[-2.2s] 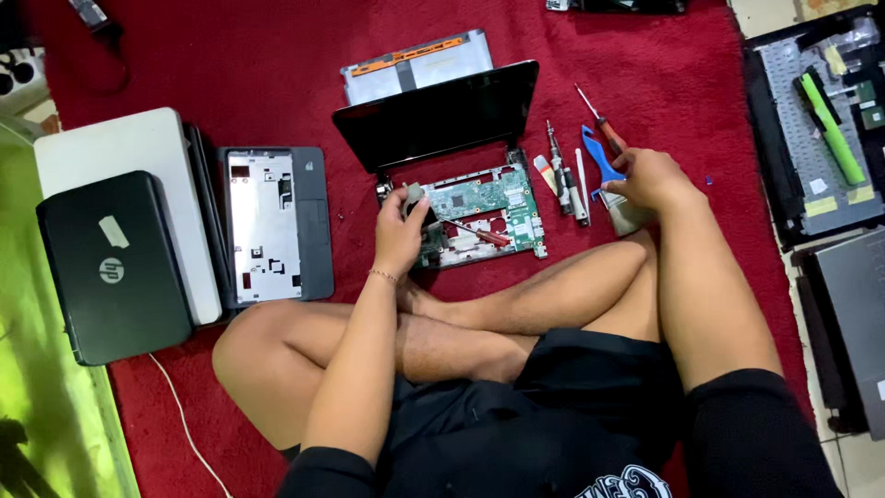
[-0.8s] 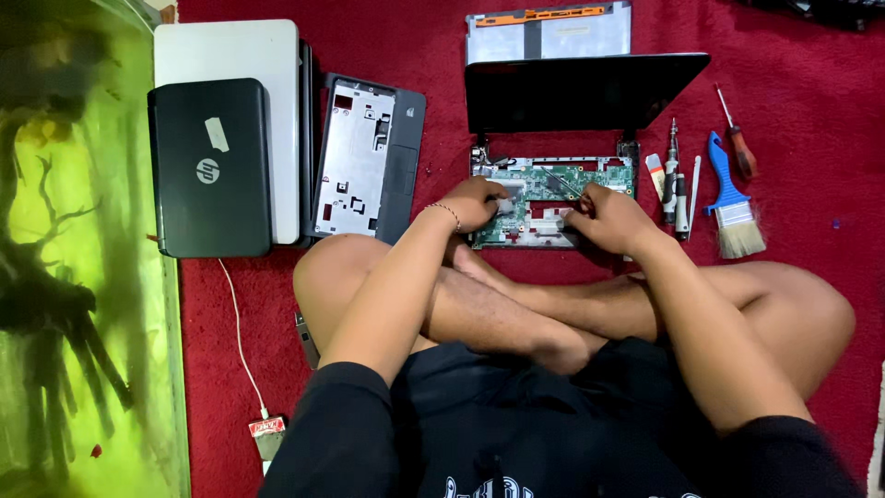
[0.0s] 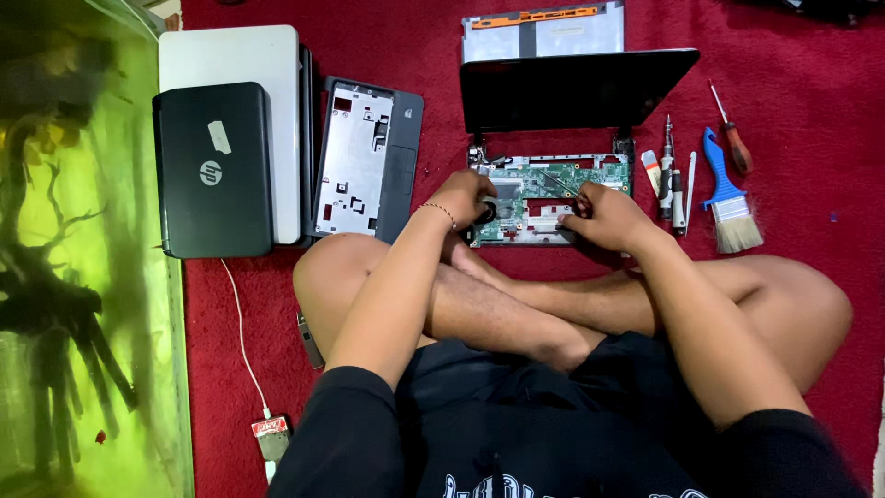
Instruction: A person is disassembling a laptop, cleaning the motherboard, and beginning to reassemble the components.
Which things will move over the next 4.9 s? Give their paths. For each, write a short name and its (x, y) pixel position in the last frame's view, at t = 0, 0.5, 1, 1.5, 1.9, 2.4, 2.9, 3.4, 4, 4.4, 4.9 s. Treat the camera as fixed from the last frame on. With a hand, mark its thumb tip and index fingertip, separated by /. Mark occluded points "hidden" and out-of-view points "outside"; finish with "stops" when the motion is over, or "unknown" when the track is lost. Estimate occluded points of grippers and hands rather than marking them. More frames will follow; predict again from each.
small red-handled screwdriver: (574, 195) (575, 195) (575, 196) (574, 196) (574, 196) (575, 196) (574, 195) (575, 197) (568, 202) (550, 202) (540, 204)
left hand: (486, 207)/(494, 198) (487, 223)/(492, 214) (482, 233)/(486, 192) (478, 234)/(486, 198) (479, 236)/(487, 201) (478, 236)/(486, 203) (478, 236)/(490, 198) (480, 235)/(490, 202) (478, 232)/(493, 200) (476, 219)/(495, 202) (477, 209)/(493, 207)
right hand: (563, 223)/(584, 212) (565, 222)/(585, 212) (563, 221)/(585, 213) (564, 220)/(583, 211) (564, 222)/(582, 212) (566, 223)/(582, 213) (564, 224)/(582, 213) (563, 223)/(583, 213) (570, 208)/(577, 212) (549, 211)/(548, 197) (536, 213)/(539, 201)

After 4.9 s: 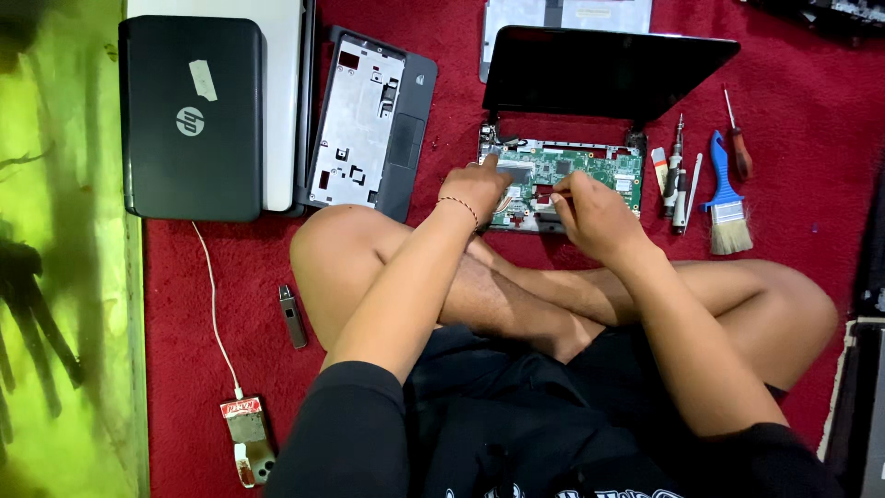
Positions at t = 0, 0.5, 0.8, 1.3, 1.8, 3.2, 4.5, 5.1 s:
small red-handled screwdriver: (559, 192) (552, 195) (535, 199) (540, 194) (545, 188) hidden hidden hidden
left hand: (487, 191)/(503, 190) (492, 192)/(506, 188) (493, 193)/(508, 188) (489, 195)/(506, 190) (490, 192)/(506, 189) (484, 203)/(503, 181) (472, 191)/(473, 186) (487, 195)/(491, 179)
right hand: (554, 201)/(557, 189) (552, 200)/(555, 191) (535, 206)/(549, 200) (541, 206)/(550, 192) (544, 192)/(557, 191) (544, 191)/(559, 190) (538, 197)/(557, 188) (547, 188)/(558, 188)

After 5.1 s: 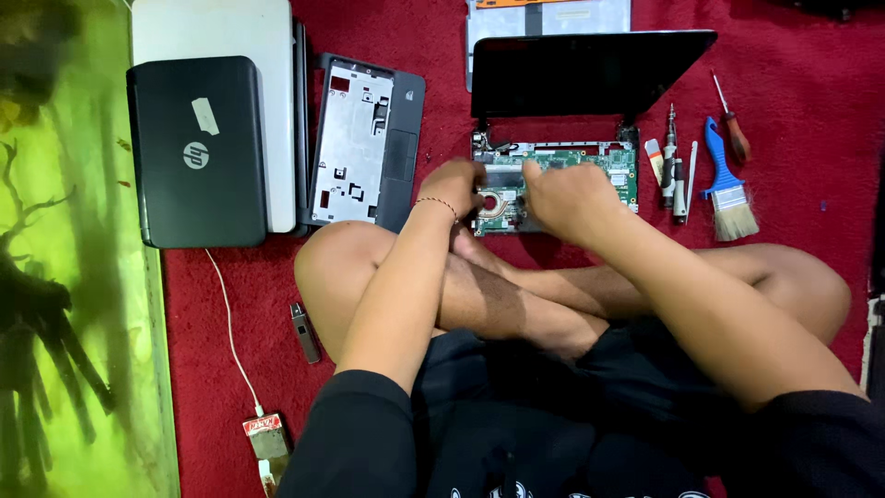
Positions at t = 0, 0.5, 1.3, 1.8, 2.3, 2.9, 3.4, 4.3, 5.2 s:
right hand: (535, 189)/(547, 188) (529, 194)/(547, 189) (538, 188)/(545, 182) (524, 204)/(534, 183) (527, 181)/(531, 173) (518, 185)/(528, 178) (510, 196)/(511, 179) (519, 176)/(536, 171) (515, 182)/(513, 170)

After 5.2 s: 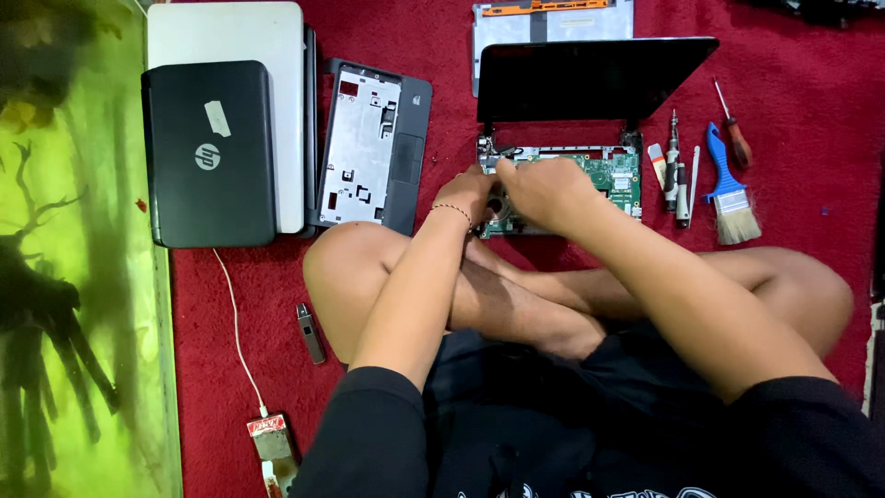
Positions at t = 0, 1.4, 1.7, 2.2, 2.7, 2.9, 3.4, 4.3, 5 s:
right hand: (519, 185)/(516, 173) (510, 183)/(514, 174) (506, 185)/(513, 174) (509, 176)/(508, 174) (513, 177)/(513, 171) (511, 178)/(511, 171) (509, 175)/(504, 171) (502, 176)/(507, 183) (511, 186)/(506, 181)

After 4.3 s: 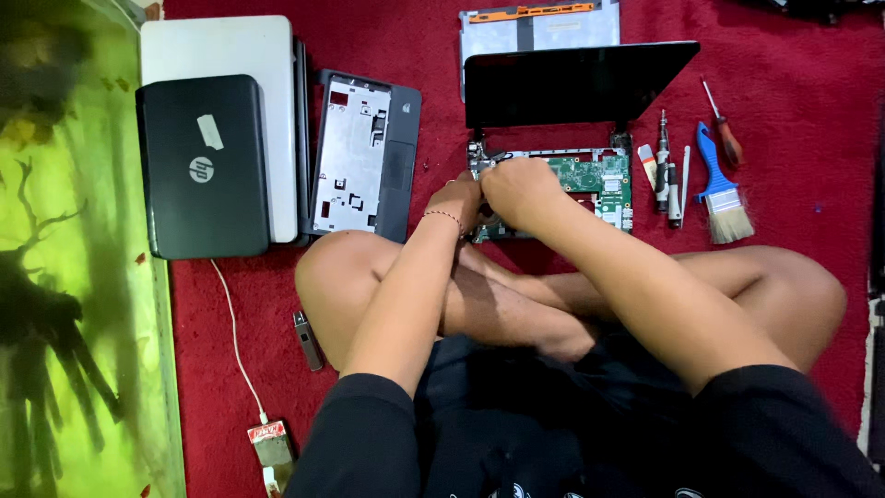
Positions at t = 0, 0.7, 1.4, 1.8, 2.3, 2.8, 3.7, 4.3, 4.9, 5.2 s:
small red-handled screwdriver: hidden hidden hidden (562, 200) (626, 188) (668, 174) (647, 187) hidden hidden hidden
left hand: (482, 218)/(481, 194) (484, 221)/(480, 191) (480, 224)/(491, 195) (484, 214)/(502, 206) (492, 216)/(502, 205) (524, 209)/(510, 199) (535, 214)/(545, 184) (531, 215)/(545, 184) (534, 222)/(546, 184) (537, 223)/(550, 186)
right hand: (492, 181)/(498, 188) (501, 191)/(496, 186) (509, 183)/(521, 182) (557, 208)/(566, 199) (617, 197)/(623, 185) (659, 176)/(669, 170) (639, 192)/(651, 188) (630, 184)/(627, 174) (634, 188)/(628, 185) (626, 194)/(625, 188)

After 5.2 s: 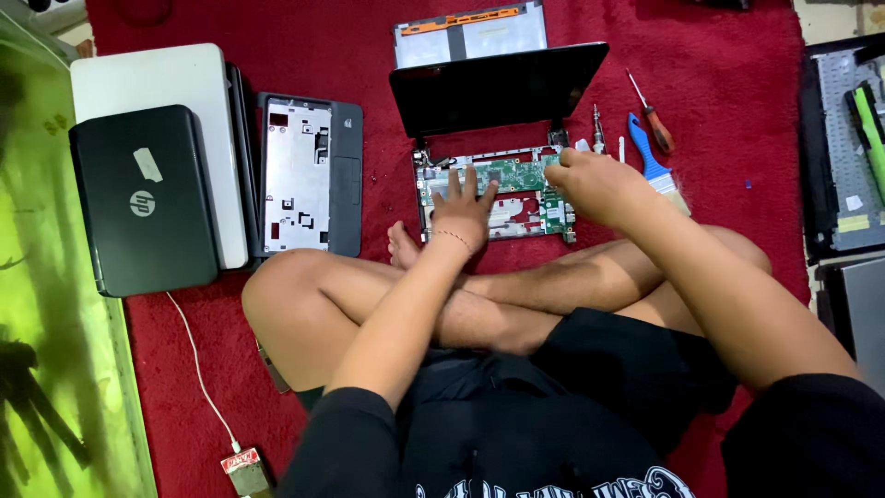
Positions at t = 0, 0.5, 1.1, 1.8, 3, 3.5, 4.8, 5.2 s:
small red-handled screwdriver: hidden hidden (577, 157) (575, 159) (606, 174) (600, 181) hidden hidden
left hand: (483, 223)/(493, 186) (516, 232)/(522, 188) (522, 232)/(520, 188) (518, 222)/(520, 191) (513, 213)/(511, 209) (511, 215)/(510, 211) (512, 211)/(511, 206) (515, 216)/(513, 213)
right hand: (560, 187)/(560, 182) (563, 177)/(571, 165) (562, 178)/(570, 168) (565, 188)/(572, 175) (601, 182)/(604, 172) (598, 184)/(603, 180) (591, 187)/(586, 187) (581, 180)/(585, 159)

